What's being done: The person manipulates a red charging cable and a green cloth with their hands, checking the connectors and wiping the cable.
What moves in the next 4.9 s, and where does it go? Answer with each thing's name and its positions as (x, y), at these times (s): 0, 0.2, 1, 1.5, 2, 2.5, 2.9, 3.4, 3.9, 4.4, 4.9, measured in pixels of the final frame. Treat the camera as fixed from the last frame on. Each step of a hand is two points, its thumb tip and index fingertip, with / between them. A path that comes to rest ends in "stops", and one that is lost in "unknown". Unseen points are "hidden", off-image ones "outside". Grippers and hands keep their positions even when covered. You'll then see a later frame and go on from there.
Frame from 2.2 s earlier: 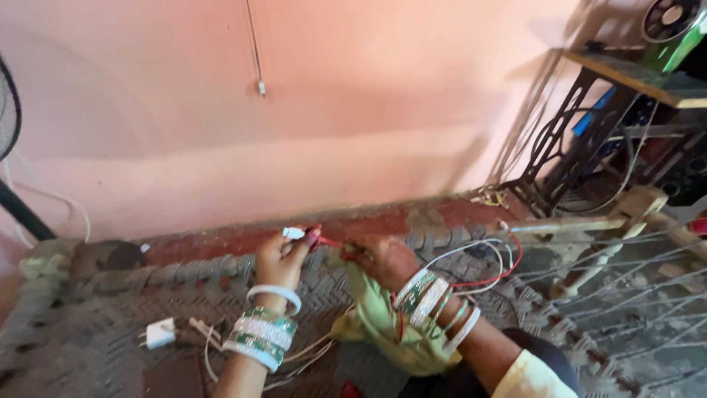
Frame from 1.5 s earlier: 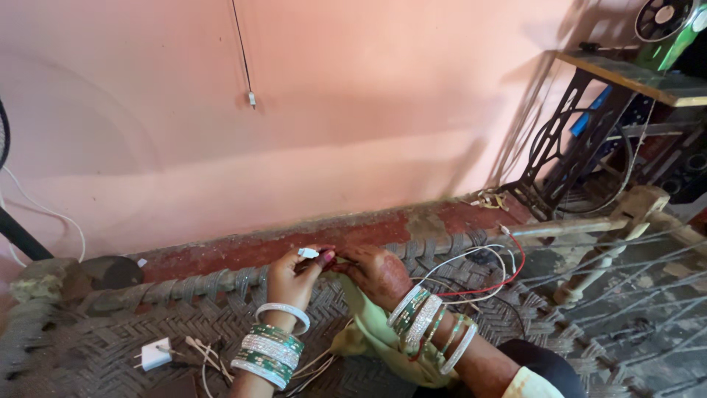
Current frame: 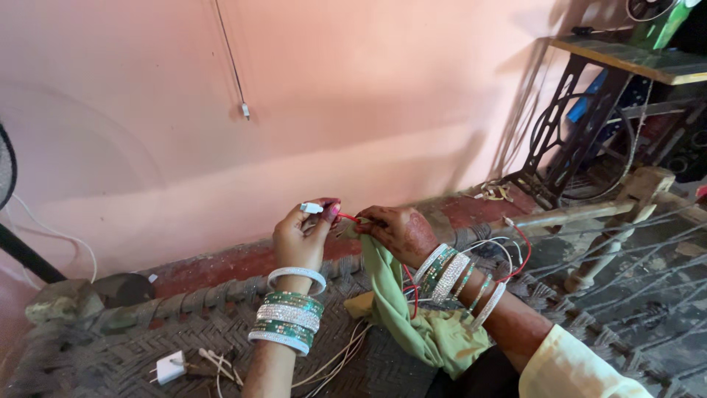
red charging cable: (348, 217) (348, 219) (347, 218) (347, 216) (347, 219) (346, 224) (347, 228) (341, 226) (348, 239) (341, 245) (350, 248)
green cloth: (403, 310) (405, 308) (405, 312) (405, 311) (408, 312) (401, 313) (404, 315) (403, 317) (388, 310) (381, 300) (394, 317)
left hand: (335, 207)/(335, 201) (337, 208)/(337, 202) (333, 211)/(333, 205) (334, 212)/(333, 207) (331, 216)/(331, 211) (339, 223)/(339, 217) (339, 224)/(339, 217) (325, 224)/(324, 217) (339, 237)/(337, 231) (327, 241)/(327, 233) (335, 244)/(335, 241)
right hand: (362, 227)/(361, 219) (359, 228)/(357, 219) (360, 228)/(359, 220) (362, 227)/(360, 218) (359, 225)/(358, 219) (350, 232)/(348, 222) (352, 232)/(350, 222) (355, 234)/(353, 227) (351, 244)/(348, 236) (352, 258)/(352, 250) (356, 259)/(348, 244)

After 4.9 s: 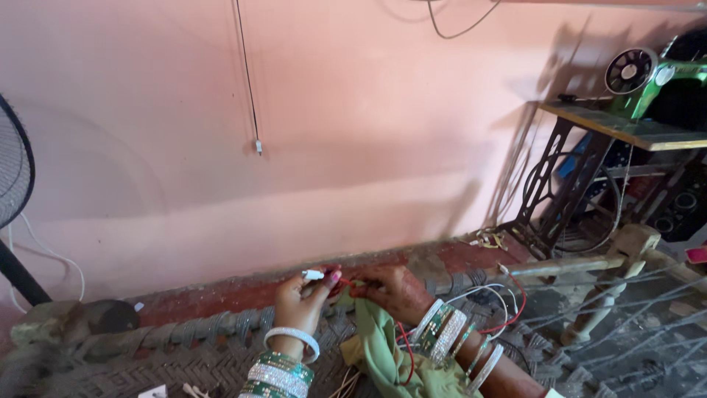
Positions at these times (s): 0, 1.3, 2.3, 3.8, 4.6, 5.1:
red charging cable: (347, 282) (357, 290) (340, 297) (344, 304) (347, 315) (344, 315)
green cloth: (387, 354) (385, 362) (385, 371) (384, 368) (382, 375) (381, 380)
left hand: (333, 277)/(332, 273) (346, 292)/(341, 282) (320, 298)/(319, 290) (330, 307)/(333, 299) (338, 319)/(338, 313) (327, 317)/(331, 312)
right hand: (354, 293)/(346, 278) (356, 301)/(352, 289) (356, 311)/(355, 301) (353, 314)/(350, 302) (355, 323)/(351, 311) (357, 326)/(354, 314)

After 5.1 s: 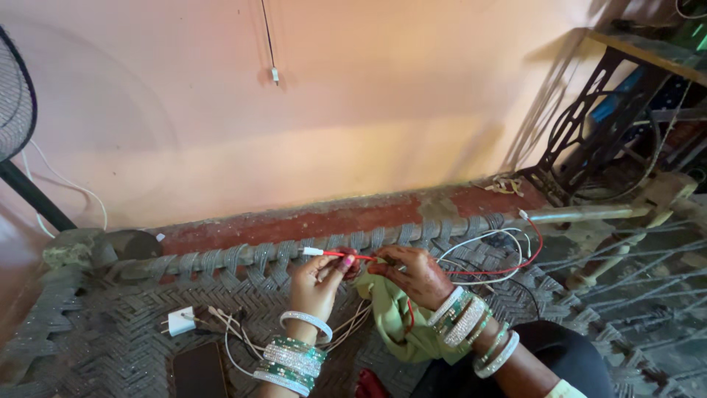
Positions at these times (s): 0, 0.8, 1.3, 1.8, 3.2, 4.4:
right hand: (376, 268)/(372, 257) (373, 267)/(368, 255) (377, 279)/(382, 262) (375, 272)/(382, 255) (382, 272)/(389, 258) (381, 272)/(388, 257)

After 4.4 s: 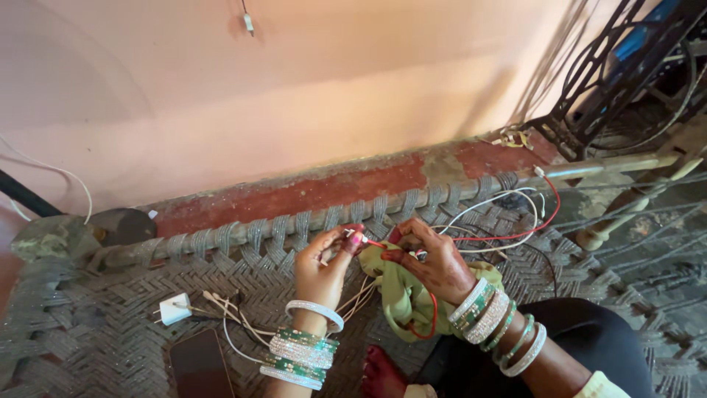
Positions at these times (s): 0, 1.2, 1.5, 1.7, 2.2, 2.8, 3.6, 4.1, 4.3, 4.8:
red charging cable: (380, 244) (385, 245) (385, 249) (384, 249) (381, 250) (378, 254) (389, 242) (371, 258) (370, 261) (365, 251)
green cloth: (407, 295) (407, 303) (405, 295) (408, 300) (407, 303) (401, 304) (405, 303) (398, 308) (398, 303) (401, 296)
left hand: (356, 239)/(357, 228) (373, 247)/(372, 239) (364, 245)/(365, 235) (371, 247)/(372, 236) (369, 250)/(367, 240) (371, 259)/(366, 252) (372, 259)/(369, 259) (371, 261)/(361, 253) (368, 259)/(356, 254) (354, 251)/(342, 248)
right hand: (389, 256)/(397, 238) (386, 256)/(392, 236) (391, 256)/(399, 238) (389, 255)/(397, 236) (387, 256)/(392, 241) (381, 263)/(388, 249) (390, 250)/(393, 240) (387, 265)/(383, 252) (387, 257)/(388, 247) (392, 255)/(392, 244)

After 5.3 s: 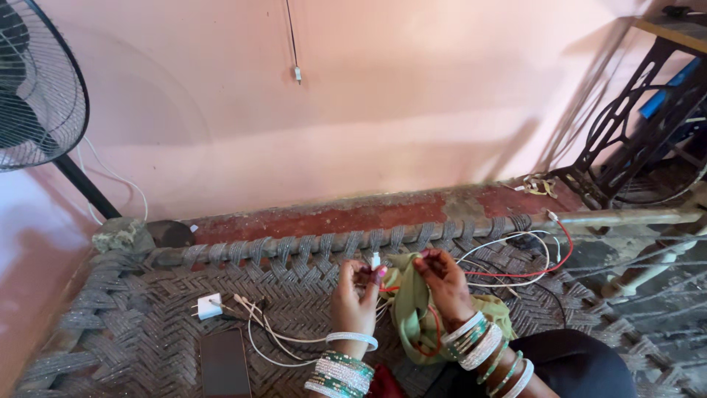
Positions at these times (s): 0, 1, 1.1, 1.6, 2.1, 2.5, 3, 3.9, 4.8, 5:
red charging cable: (388, 289) (399, 281) (396, 280) (401, 269) (441, 256) (444, 243) (425, 227) (423, 220) (434, 231) (433, 243)
green cloth: (415, 312) (419, 320) (417, 318) (419, 322) (423, 282) (419, 279) (417, 277) (412, 258) stops
left hand: (382, 270)/(370, 272) (396, 288)/(388, 284) (393, 285)/(387, 280) (392, 281)/(388, 267) (390, 191)/(384, 181) (392, 176)/(386, 173) (377, 177)/(379, 174) (380, 176)/(376, 169) (388, 189)/(387, 177) (387, 188)/(386, 176)
right hand: (419, 263)/(419, 257) (401, 277)/(400, 267) (402, 273)/(400, 265) (403, 268)/(399, 260) (400, 180)/(397, 175) (393, 169)/(393, 162) (387, 167)/(385, 161) (397, 162)/(394, 146) (409, 171)/(407, 157) (403, 176)/(398, 164)

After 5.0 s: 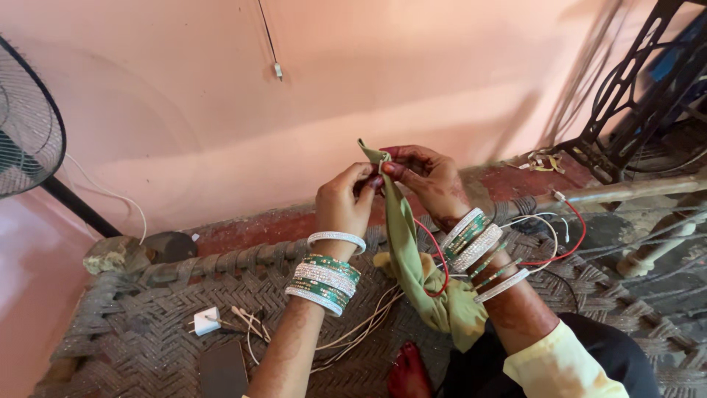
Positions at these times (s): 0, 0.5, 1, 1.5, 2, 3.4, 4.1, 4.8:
red charging cable: (432, 238) (428, 239) (428, 240) (425, 236) (425, 240) (434, 300) (434, 302) (440, 303)
right hand: (393, 167)/(387, 153) (393, 168)/(390, 156) (393, 168)/(391, 155) (399, 170)/(397, 155) (387, 175)/(380, 169) (382, 179)/(381, 174) (380, 184)/(380, 180) (378, 186)/(377, 189)

